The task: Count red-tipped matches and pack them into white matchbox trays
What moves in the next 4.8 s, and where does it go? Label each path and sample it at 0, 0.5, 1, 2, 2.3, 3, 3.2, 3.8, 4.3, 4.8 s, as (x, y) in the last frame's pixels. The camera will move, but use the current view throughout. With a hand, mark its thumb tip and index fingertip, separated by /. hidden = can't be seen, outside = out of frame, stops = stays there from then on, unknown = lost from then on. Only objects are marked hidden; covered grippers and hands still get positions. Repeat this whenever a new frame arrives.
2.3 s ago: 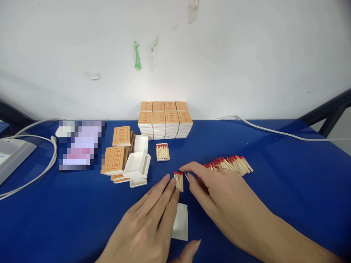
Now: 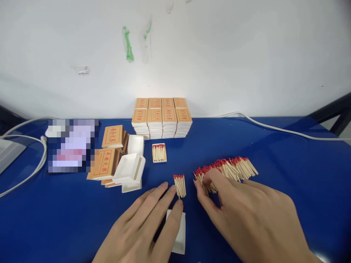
red-tipped match: (196, 178) (195, 179) (195, 179) (190, 182) (190, 183) (190, 183) (188, 183) hidden hidden hidden
left hand: (187, 249)/(182, 204) (186, 243)/(182, 202) (181, 237)/(181, 200) (182, 234)/(182, 200) (180, 232)/(181, 202) (178, 230)/(182, 200) (177, 231)/(181, 200) (184, 234)/(181, 199) (185, 237)/(181, 201) (183, 234)/(181, 199)
right hand: (210, 178)/(212, 194) (212, 179)/(210, 192) (213, 181)/(209, 192) (202, 181)/(206, 194) (200, 175)/(204, 187) (201, 180)/(207, 191) (197, 181)/(201, 192) (215, 178)/(208, 181) (210, 176)/(211, 186) (208, 182)/(210, 191)

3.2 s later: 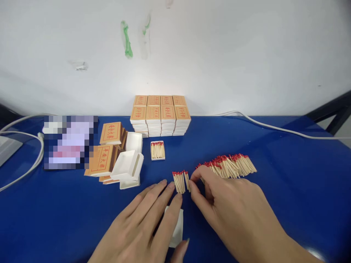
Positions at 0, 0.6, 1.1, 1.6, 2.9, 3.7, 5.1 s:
red-tipped match: hidden (199, 175) (194, 176) (194, 179) (193, 186) hidden hidden
left hand: (174, 226)/(178, 196) (181, 229)/(179, 195) (182, 232)/(179, 198) (181, 229)/(179, 196) stops
right hand: (195, 178)/(199, 189) (213, 175)/(206, 178) (208, 173)/(208, 183) (205, 179)/(208, 188) (206, 182)/(209, 191) (201, 186)/(208, 198) (199, 180)/(205, 189)

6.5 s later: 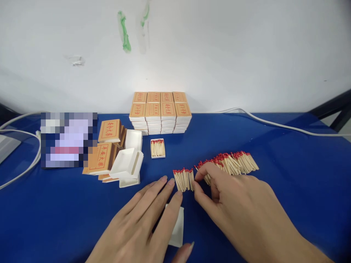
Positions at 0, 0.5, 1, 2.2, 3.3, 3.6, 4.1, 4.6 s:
left hand: (182, 229)/(180, 194) (184, 232)/(181, 196) (181, 231)/(181, 196) (176, 223)/(175, 195) (183, 233)/(181, 201) (173, 228)/(178, 197) (174, 228)/(175, 190) (176, 231)/(177, 191)
right hand: (200, 179)/(205, 186) (199, 181)/(201, 184) (195, 183)/(195, 185) (190, 185)/(187, 189) (192, 187)/(178, 180) (195, 179)/(184, 171) (214, 171)/(211, 178) (213, 172)/(213, 184)

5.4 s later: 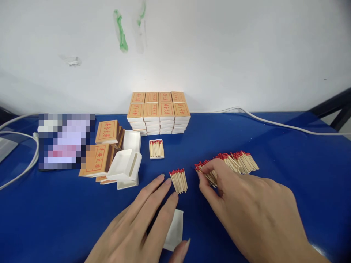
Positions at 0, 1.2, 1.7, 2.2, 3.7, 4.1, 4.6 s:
red-tipped match: (200, 172) (187, 174) (182, 175) (182, 176) hidden hidden hidden
left hand: (173, 229)/(175, 194) (178, 232)/(176, 196) (180, 232)/(178, 197) (173, 225)/(174, 195) (187, 240)/(180, 195) (188, 239)/(180, 193) (191, 241)/(182, 192)
right hand: (214, 171)/(212, 182) (187, 170)/(193, 182) (182, 172)/(186, 183) (182, 171)/(190, 182) (195, 178)/(200, 189) (198, 175)/(201, 181) (203, 175)/(203, 182)

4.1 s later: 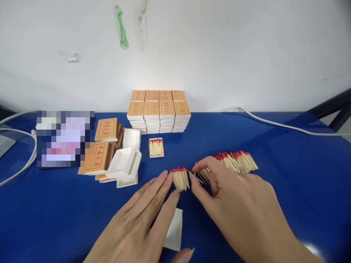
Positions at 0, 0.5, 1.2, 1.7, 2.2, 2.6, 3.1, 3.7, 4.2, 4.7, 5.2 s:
red-tipped match: hidden hidden hidden hidden (196, 170) (197, 171) (193, 167) (189, 180) hidden hidden hidden
left hand: (187, 237)/(180, 192) (190, 239)/(182, 191) (188, 235)/(180, 191) (188, 235)/(180, 192) (186, 234)/(179, 193) (183, 232)/(177, 194) stops
right hand: (197, 174)/(200, 180) (202, 174)/(203, 181) (194, 173)/(200, 182) (193, 170)/(199, 181) (210, 177)/(211, 185) (212, 176)/(207, 180) (214, 173)/(207, 177) (197, 183)/(200, 191) (190, 177)/(200, 194) (214, 172)/(209, 178) (212, 173)/(207, 175)

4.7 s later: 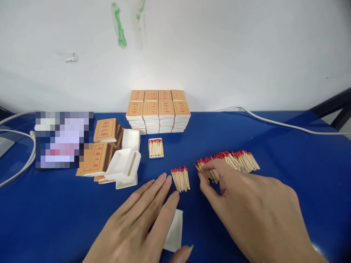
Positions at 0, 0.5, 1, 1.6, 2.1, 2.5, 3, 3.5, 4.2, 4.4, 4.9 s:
red-tipped match: (199, 170) (197, 171) (196, 175) (181, 176) (182, 176) (182, 177) (183, 175) (184, 173) hidden hidden hidden
red-tipped match: hidden hidden hidden hidden hidden hidden hidden hidden (200, 168) (200, 169) (195, 173)
right hand: (214, 173)/(210, 178) (212, 173)/(208, 176) (212, 178)/(209, 184) (181, 178)/(185, 185) (182, 177)/(188, 187) (182, 177)/(190, 189) (182, 173)/(192, 187) (188, 172)/(195, 182) (213, 171)/(213, 177) (214, 173)/(210, 179) (210, 178)/(208, 183)

